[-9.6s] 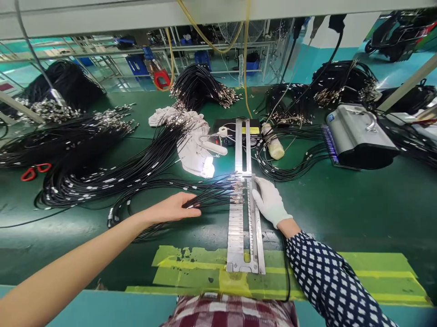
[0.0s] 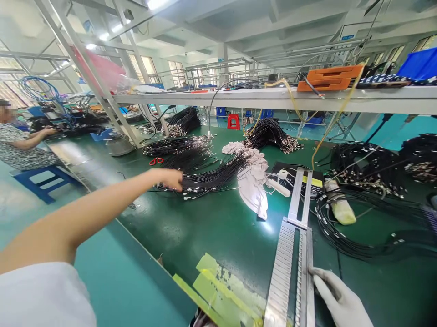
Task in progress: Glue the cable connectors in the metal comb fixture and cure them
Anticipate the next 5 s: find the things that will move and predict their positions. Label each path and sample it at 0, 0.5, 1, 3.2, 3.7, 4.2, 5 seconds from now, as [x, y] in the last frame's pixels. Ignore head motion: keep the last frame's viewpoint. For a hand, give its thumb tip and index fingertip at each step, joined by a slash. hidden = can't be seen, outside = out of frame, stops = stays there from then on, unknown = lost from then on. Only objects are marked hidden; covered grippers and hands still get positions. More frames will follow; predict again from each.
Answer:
bundle of black cables with metal connectors: [186, 184] [192, 142] [194, 252] [219, 239] [227, 247] [203, 262] [203, 214]
left hand: [194, 175]/[193, 169] [186, 132]/[183, 134] [203, 261]/[193, 260] [187, 160]/[190, 166] [213, 173]/[217, 169] [251, 183]/[239, 179] [265, 236]/[258, 239]
right hand: [314, 278]/[310, 272] [314, 273]/[311, 271] [253, 221]/[237, 232] unknown

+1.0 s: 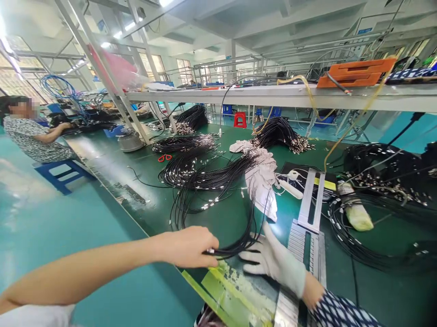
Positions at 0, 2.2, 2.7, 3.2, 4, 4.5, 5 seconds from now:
bundle of black cables with metal connectors: [205, 250] [229, 238] [240, 248] [218, 263] [212, 212] [216, 213] [218, 213]
left hand: [214, 259]/[204, 258] [198, 158]/[201, 164] [226, 172]/[229, 167] [267, 184]/[255, 179] [274, 238]/[267, 241] [281, 272]/[280, 277] [290, 253]/[294, 253]

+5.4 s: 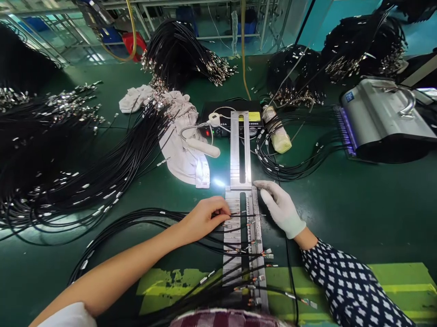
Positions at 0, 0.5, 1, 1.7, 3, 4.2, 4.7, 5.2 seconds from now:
bundle of black cables with metal connectors: [99, 243] [106, 234] [110, 232] [113, 228] [56, 296] [91, 255] [91, 255] [72, 275]
left hand: [228, 215]/[229, 218] [211, 195]/[228, 195] [208, 197]/[226, 194] [213, 197]/[227, 197] [196, 226]/[199, 226] [223, 204]/[230, 204] [217, 206]/[229, 203] [211, 216]/[219, 209]
right hand: [263, 190]/[256, 184] [262, 191]/[255, 186] [261, 191]/[254, 186] [260, 191]/[254, 187] [257, 204]/[254, 197] [258, 201]/[254, 197] [259, 201]/[253, 198] [259, 209]/[255, 201]

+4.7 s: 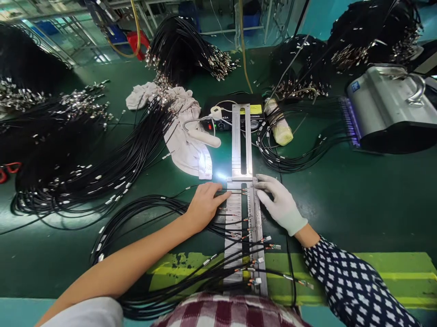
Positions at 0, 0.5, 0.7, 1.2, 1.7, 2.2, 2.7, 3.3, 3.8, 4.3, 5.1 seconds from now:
bundle of black cables with metal connectors: [106, 234] [90, 250] [89, 254] [92, 255] [84, 254] [93, 250] [101, 242] [97, 246] [100, 243] [102, 242] [86, 260]
left hand: [219, 196]/[231, 193] [213, 204]/[221, 198] [206, 204]/[209, 205] [233, 206]/[234, 201] [222, 203]/[229, 200] [224, 200]/[233, 198] [226, 199]/[235, 198] [220, 215]/[221, 215] [229, 203]/[235, 201] [231, 203]/[239, 201] [222, 216]/[230, 210]
right hand: [259, 190]/[254, 188] [259, 198]/[255, 191] [262, 198]/[257, 192] [262, 197]/[259, 189] [260, 198]/[258, 192] [261, 197]/[256, 193] [261, 197]/[256, 195] [262, 205]/[257, 200] [262, 202]/[256, 198] [262, 201]/[256, 198] [261, 211]/[255, 206]

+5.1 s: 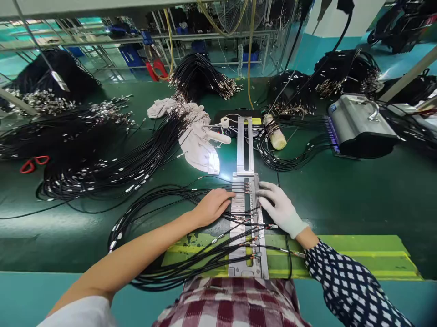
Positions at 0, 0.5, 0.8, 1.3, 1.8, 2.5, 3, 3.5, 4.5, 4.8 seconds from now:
bundle of black cables with metal connectors: [122, 223] [122, 221] [127, 219] [137, 208] [141, 204] [147, 200] [137, 210] [138, 210] [146, 203] [144, 204]
left hand: [229, 201]/[235, 198] [222, 203]/[223, 206] [245, 206]/[244, 209] [231, 194]/[233, 195] [231, 193]/[234, 194] [231, 195]/[237, 195] [226, 212]/[230, 210] [229, 204]/[231, 207] [237, 198]/[242, 199] [227, 201]/[237, 198]
right hand: [261, 198]/[256, 195] [273, 195]/[268, 193] [268, 184]/[263, 184] [267, 185]/[263, 184] [267, 185]/[263, 184] [267, 184]/[263, 185] [266, 190]/[262, 191] stops

